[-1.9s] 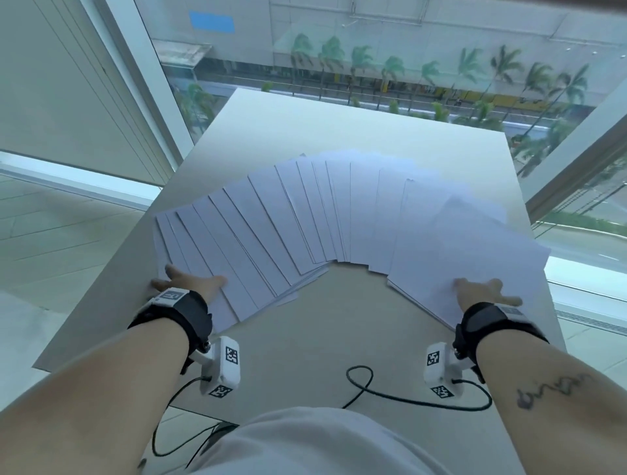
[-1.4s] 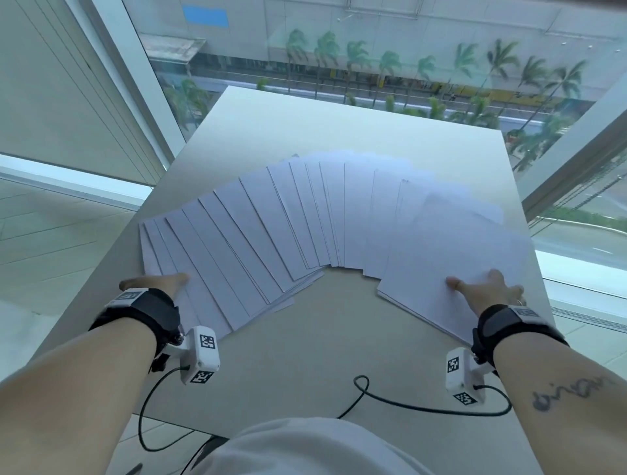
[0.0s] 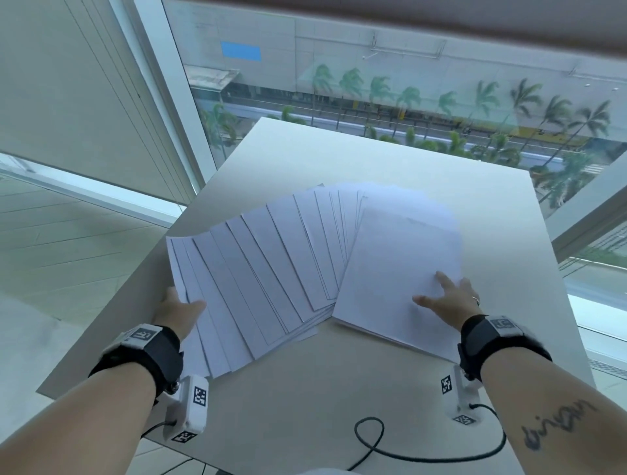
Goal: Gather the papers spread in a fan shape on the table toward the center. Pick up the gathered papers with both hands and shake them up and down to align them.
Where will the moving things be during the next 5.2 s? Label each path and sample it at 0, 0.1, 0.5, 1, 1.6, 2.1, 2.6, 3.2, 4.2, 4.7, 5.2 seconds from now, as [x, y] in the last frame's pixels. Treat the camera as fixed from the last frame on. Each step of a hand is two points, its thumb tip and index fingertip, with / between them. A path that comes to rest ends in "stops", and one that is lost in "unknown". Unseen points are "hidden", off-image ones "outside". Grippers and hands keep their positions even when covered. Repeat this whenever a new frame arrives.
stack of white paper sheets: [318, 269] [315, 269] [333, 267] [320, 271] [296, 288] [284, 293] [265, 304] [250, 304] [250, 298] [247, 296] [260, 288]
left hand: [201, 304]/[177, 292] [202, 302]/[178, 292] [253, 281]/[224, 275] [226, 304]/[222, 293] [212, 322]/[207, 310] [221, 321]/[207, 311] [220, 312]/[182, 308] [216, 315]/[178, 312] [206, 317]/[168, 307] [204, 316]/[167, 311] [205, 308]/[200, 295]
right hand: [413, 297]/[437, 272] [402, 302]/[422, 272] [408, 298]/[427, 271] [392, 307]/[401, 269] [356, 307]/[375, 267] [341, 298]/[361, 267] [293, 324]/[301, 283] [287, 304]/[310, 262] [298, 254]/[316, 258] [294, 265]/[309, 267] [306, 272]/[317, 279]

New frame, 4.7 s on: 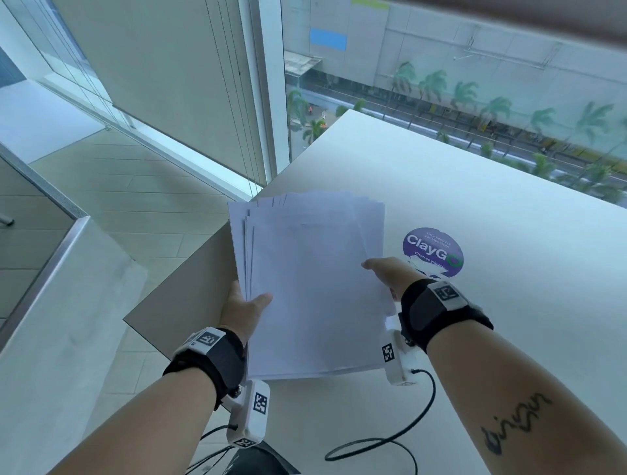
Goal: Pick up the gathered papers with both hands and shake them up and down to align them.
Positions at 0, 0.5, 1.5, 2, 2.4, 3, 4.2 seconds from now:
stack of white paper sheets: [312, 284] [327, 279] [451, 200] [459, 276] [462, 296] [460, 313] [467, 300]
left hand: [270, 292]/[236, 279] [274, 286]/[271, 272] [349, 257]/[354, 254] [371, 280]/[375, 274] [383, 285]/[380, 273] [406, 300]/[407, 253] [401, 258]/[409, 240]
right hand: [362, 264]/[373, 269] [373, 274]/[380, 283] [478, 299]/[484, 287] [502, 333]/[512, 322] [526, 346]/[541, 324] [505, 345]/[524, 310] [541, 311]/[546, 298]

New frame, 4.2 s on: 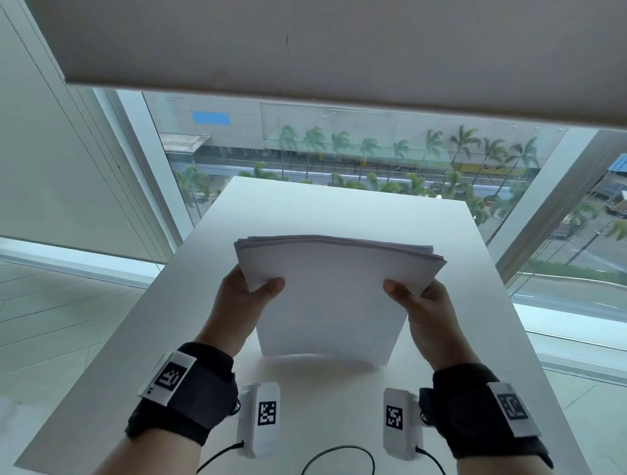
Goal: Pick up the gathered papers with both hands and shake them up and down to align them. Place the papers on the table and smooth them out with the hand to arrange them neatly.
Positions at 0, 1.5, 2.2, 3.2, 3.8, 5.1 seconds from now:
stack of white paper sheets: [336, 296] [335, 290] [335, 288] [331, 280] [341, 271] [327, 303]
left hand: [283, 282]/[282, 266] [279, 245]/[280, 237] [283, 256]/[284, 245] [282, 289]/[266, 266] [267, 271]/[263, 256] [240, 257]/[247, 270]
right hand: [383, 285]/[382, 275] [392, 264]/[395, 253] [402, 255]/[392, 251] [347, 243]/[344, 240] [416, 274]/[413, 259] [395, 286]/[445, 248]

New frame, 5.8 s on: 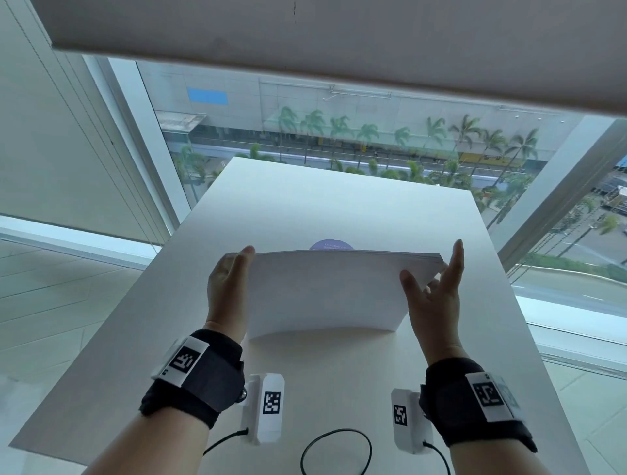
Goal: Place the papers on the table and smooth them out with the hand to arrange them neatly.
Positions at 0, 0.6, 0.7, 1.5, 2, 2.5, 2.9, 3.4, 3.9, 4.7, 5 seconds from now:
left hand: [254, 246]/[252, 261] [251, 250]/[260, 253] [240, 253]/[257, 252] [269, 283]/[267, 270] [268, 280]/[270, 266] [270, 284]/[269, 272] [270, 284]/[269, 270] [272, 286]/[270, 268] [271, 287]/[270, 270] [258, 245]/[258, 250] [236, 245]/[257, 241]
right hand: [406, 272]/[459, 238] [417, 252]/[408, 259] [419, 257]/[402, 253] [371, 259]/[418, 207] [279, 296]/[266, 233] [266, 289]/[232, 240] [363, 280]/[353, 209] [402, 267]/[413, 201] [398, 287]/[407, 248] [396, 287]/[399, 276] [396, 289]/[398, 279]

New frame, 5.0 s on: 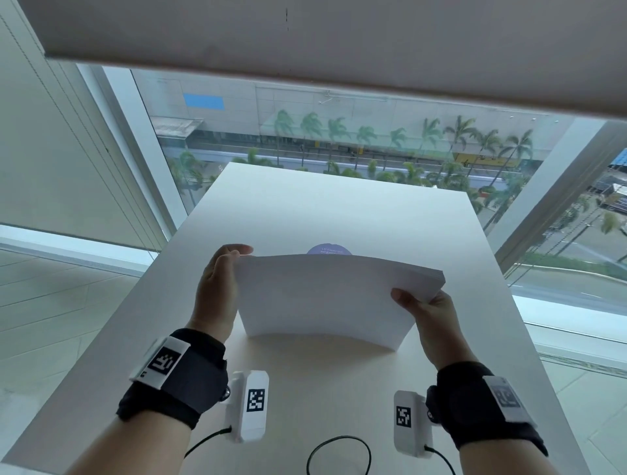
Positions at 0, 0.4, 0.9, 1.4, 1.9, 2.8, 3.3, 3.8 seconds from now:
stack of white paper sheets: [330, 297] [333, 295] [330, 291] [331, 292] [331, 295] [331, 294] [333, 276] [325, 279]
left hand: [231, 252]/[252, 248] [301, 267]/[291, 231] [368, 286]/[366, 236] [391, 291]/[400, 245] [248, 270]/[239, 270] [258, 317]/[261, 298] [259, 294]/[265, 290] [263, 291]/[265, 280]
right hand: [393, 294]/[394, 283] [392, 294]/[392, 283] [391, 296]/[389, 283] [391, 295]/[390, 282] [395, 292]/[392, 282] [395, 324]/[388, 319] [392, 329]/[381, 320] [383, 314]/[380, 297]

